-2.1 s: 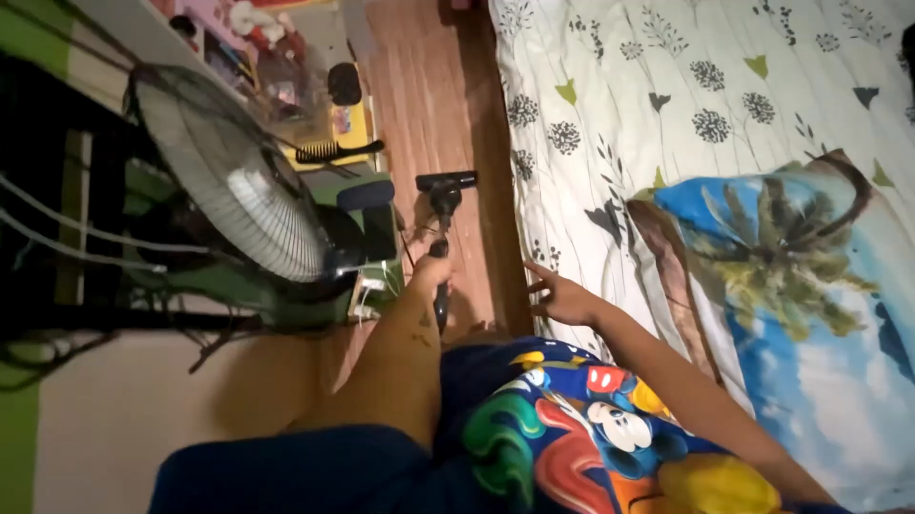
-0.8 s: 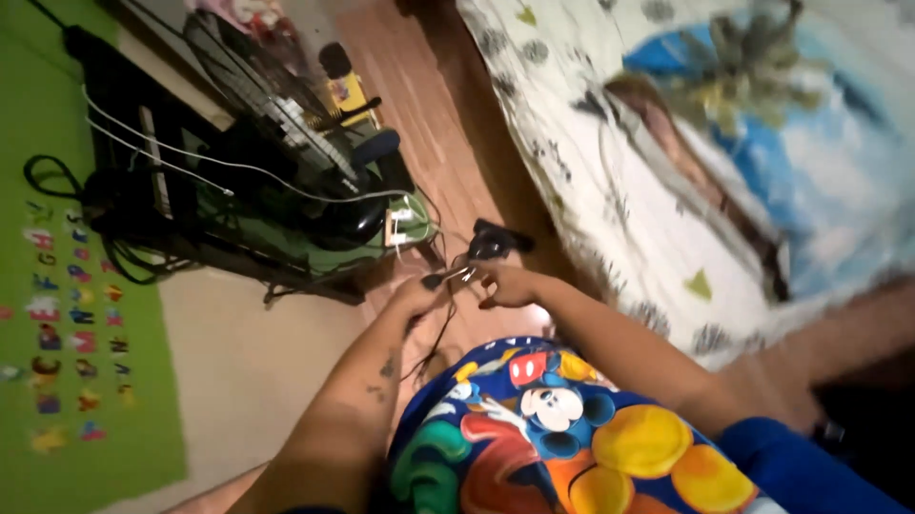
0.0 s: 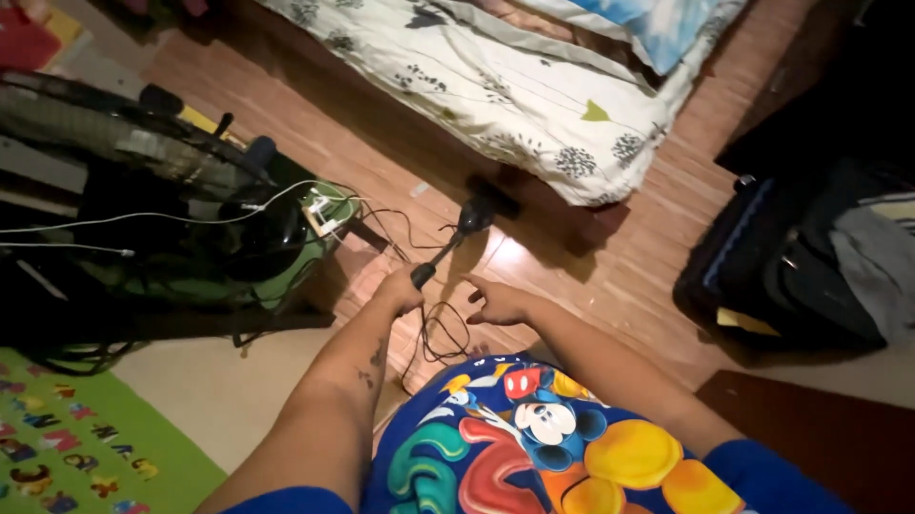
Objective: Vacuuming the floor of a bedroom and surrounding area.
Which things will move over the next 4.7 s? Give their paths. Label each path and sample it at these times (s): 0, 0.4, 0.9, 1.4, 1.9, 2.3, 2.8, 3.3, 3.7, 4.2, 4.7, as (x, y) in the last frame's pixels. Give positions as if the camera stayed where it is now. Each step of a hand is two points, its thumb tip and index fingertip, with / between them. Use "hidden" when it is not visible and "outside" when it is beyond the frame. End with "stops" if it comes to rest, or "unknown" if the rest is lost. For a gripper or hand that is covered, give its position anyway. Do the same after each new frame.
black corded stick vacuum cleaner: (462, 233) (488, 261) (473, 317) (562, 318) (600, 362) (593, 344) (593, 342) (621, 348) (652, 364) (688, 336) (692, 315)
left hand: (418, 298)/(426, 267) (458, 321)/(451, 291) (409, 372)/(421, 344) (486, 363)/(503, 334) (560, 388)/(561, 361) (535, 392)/(530, 363) (545, 377)/(543, 358) (573, 388)/(578, 367) (608, 379)/(613, 354) (644, 378)/(637, 345) (684, 361)/(669, 342)
right hand: (470, 324)/(459, 272) (504, 345)/(497, 289) (540, 366)/(525, 310) (569, 379)/(552, 323) (599, 383)/(590, 322) (604, 394)/(596, 333) (607, 401)/(596, 341) (628, 399)/(623, 338) (654, 391)/(647, 329) (674, 390)/(674, 327) (687, 390)/(681, 329)

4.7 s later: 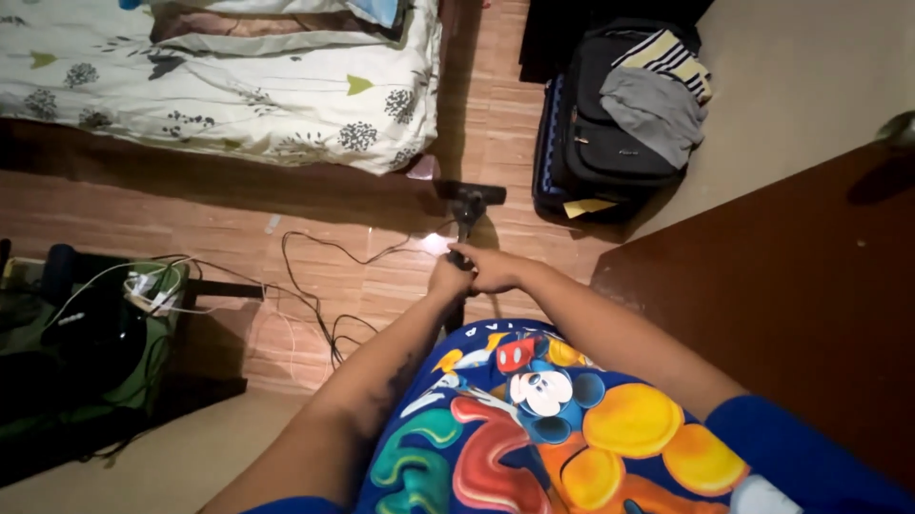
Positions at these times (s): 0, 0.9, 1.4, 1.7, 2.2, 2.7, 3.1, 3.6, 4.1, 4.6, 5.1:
black corded stick vacuum cleaner: (465, 226) (473, 172) (480, 185) (476, 230) (530, 250) (569, 243) (607, 244) (545, 247) (473, 223) (491, 136) (497, 77)
left hand: (474, 268)/(461, 257) (470, 211)/(461, 193) (466, 239)/(455, 207) (421, 289)/(429, 253) (483, 296)/(493, 270) (551, 272)/(552, 266) (613, 277)/(614, 270) (523, 273)/(514, 249) (459, 249)/(451, 235) (479, 159)/(468, 141) (495, 104)/(476, 104)
right hand: (469, 292)/(447, 242) (494, 291)/(488, 238) (503, 293)/(498, 241) (481, 291)/(472, 239) (492, 316)/(481, 247) (535, 261)/(537, 231) (602, 268)/(597, 242) (510, 273)/(509, 233) (457, 272)/(447, 226) (474, 203)/(469, 149) (485, 128)/(485, 80)

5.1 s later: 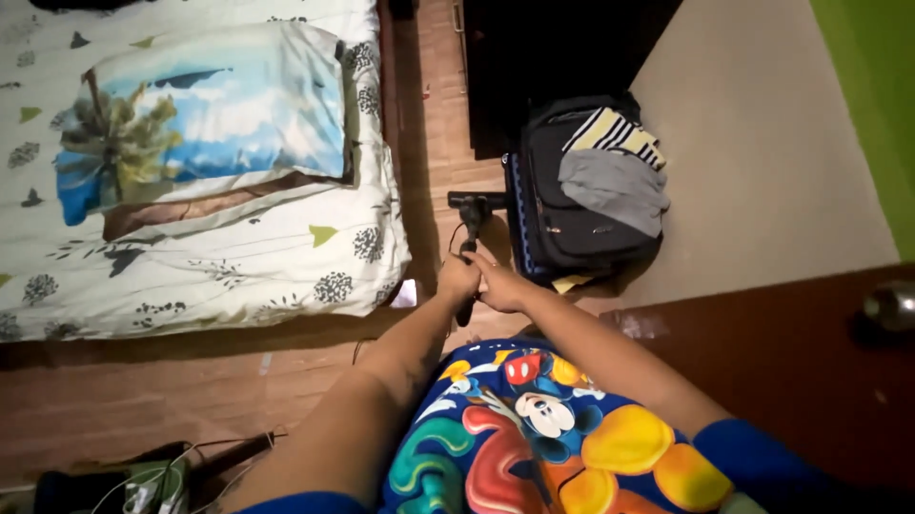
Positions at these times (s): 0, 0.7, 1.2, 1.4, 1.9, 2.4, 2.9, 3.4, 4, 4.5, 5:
black corded stick vacuum cleaner: (472, 230) (488, 172) (497, 152) (497, 160) (494, 224) (479, 261) (458, 231) (428, 199) (393, 143) (383, 114) (375, 52)
left hand: (477, 259)/(457, 256) (507, 201)/(489, 205) (518, 184)/(498, 191) (513, 190)/(499, 195) (494, 265)/(490, 266) (494, 301)/(488, 303) (491, 256)/(484, 265) (457, 247)/(452, 252) (400, 182)/(389, 182) (388, 154)/(378, 156) (373, 99)/(359, 103)
right hand: (476, 298)/(464, 250) (516, 229)/(485, 193) (523, 219)/(491, 179) (517, 221)/(494, 181) (516, 276)/(465, 265) (516, 312)/(474, 312) (515, 274)/(471, 272) (476, 259)/(430, 244) (406, 197)/(374, 176) (379, 166)/(359, 131) (390, 109)/(352, 82)

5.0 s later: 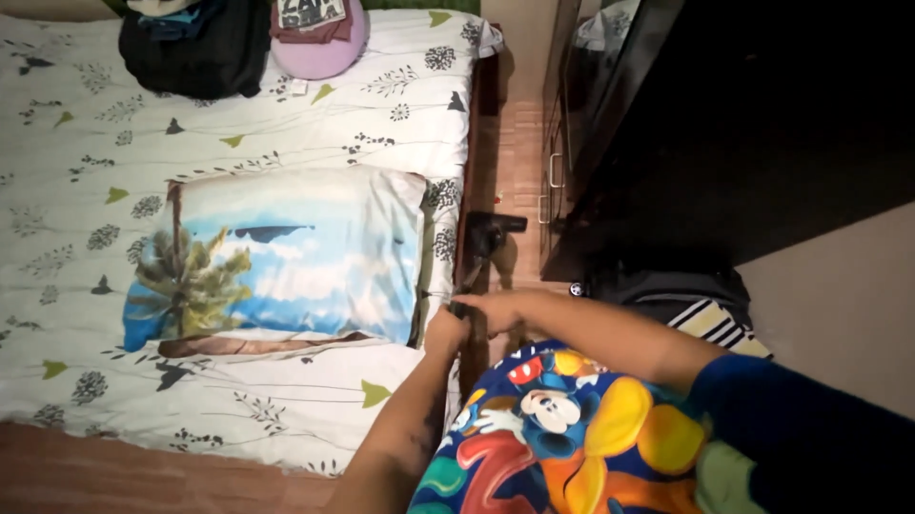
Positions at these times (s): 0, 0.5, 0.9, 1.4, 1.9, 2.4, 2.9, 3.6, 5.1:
black corded stick vacuum cleaner: (479, 257) (488, 201) (482, 158) (481, 111) (479, 87) (490, 77) (482, 53) (492, 21) (538, 41)
left hand: (469, 316)/(451, 308) (478, 254)/(462, 246) (470, 208)/(455, 200) (477, 141)/(469, 152) (472, 130)/(475, 137) (484, 119)/(477, 118) (463, 90)/(456, 86) (503, 35)/(485, 41) (558, 48)/(568, 53)
right hand: (489, 338)/(449, 297) (510, 279)/(471, 237) (490, 221)/(458, 179) (485, 167)/(464, 123) (486, 150)/(459, 113) (477, 136)/(473, 90) (480, 139)/(473, 91) (464, 108)/(480, 53) (510, 110)/(550, 88)

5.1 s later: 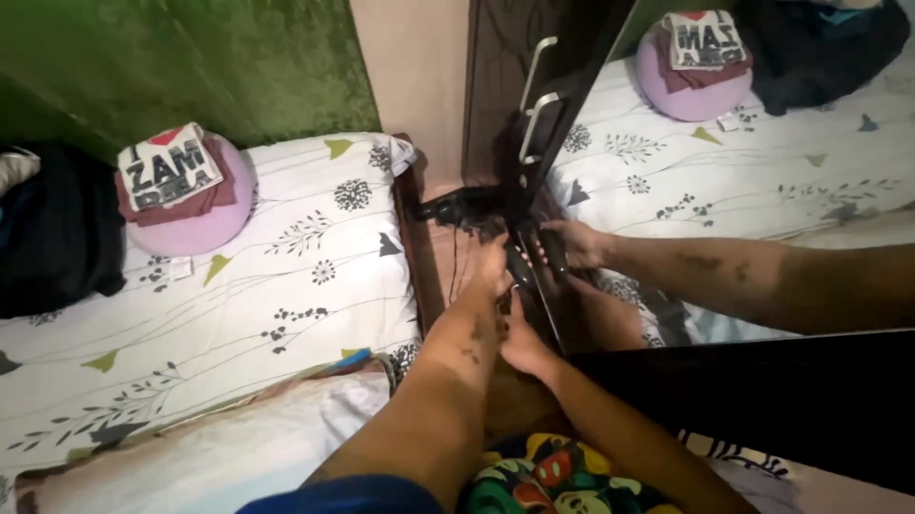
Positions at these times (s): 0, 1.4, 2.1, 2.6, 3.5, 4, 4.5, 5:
black corded stick vacuum cleaner: (483, 228) (475, 240) (452, 254) (447, 288) (527, 467) outside outside outside
left hand: (508, 233)/(521, 238) (517, 243)/(508, 254) (487, 274)/(486, 289) (462, 308)/(439, 292) outside/(502, 496) outside outside outside
right hand: (484, 337)/(516, 288) (479, 334)/(504, 278) (495, 343)/(510, 299) (501, 386)/(510, 323) outside/(562, 450) outside/(529, 488) outside/(503, 499) (458, 491)/(454, 511)

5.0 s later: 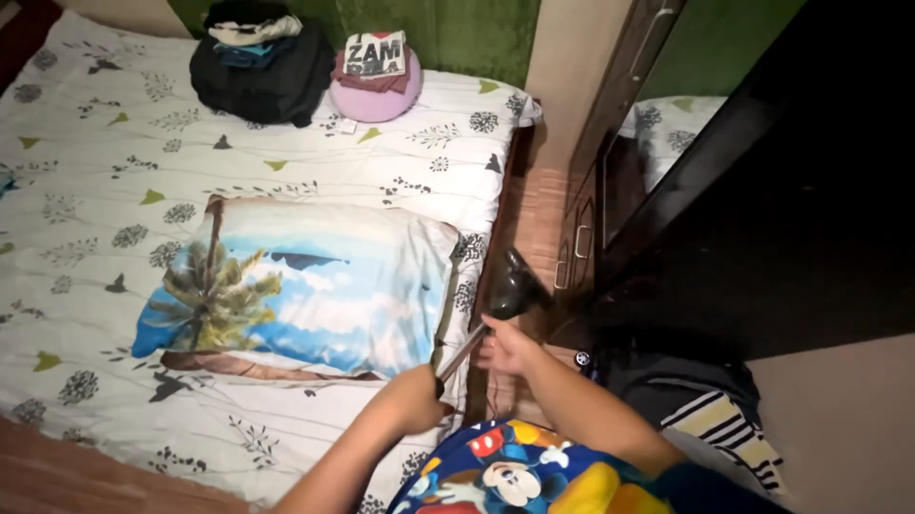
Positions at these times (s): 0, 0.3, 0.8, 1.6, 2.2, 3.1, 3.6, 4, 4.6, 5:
black corded stick vacuum cleaner: (488, 323) (491, 301) (464, 261) (423, 271) (465, 285) (493, 284) (433, 296) (423, 289) (450, 247) (494, 304)
left hand: (450, 413)/(432, 404) (456, 401)/(429, 384) (401, 368)/(405, 344) (383, 395)/(381, 371) (403, 372)/(411, 345) (451, 400)/(440, 354) (406, 441)/(395, 397) (395, 417)/(384, 381) (413, 356)/(418, 309) (471, 362)/(478, 343)
right hand: (482, 315)/(471, 333) (473, 310)/(472, 313) (448, 277)/(455, 271) (407, 304)/(416, 280) (449, 299)/(454, 291) (476, 297)/(478, 291) (416, 327)/(418, 312) (409, 325)/(421, 304) (429, 290)/(436, 283) (480, 319)/(477, 323)

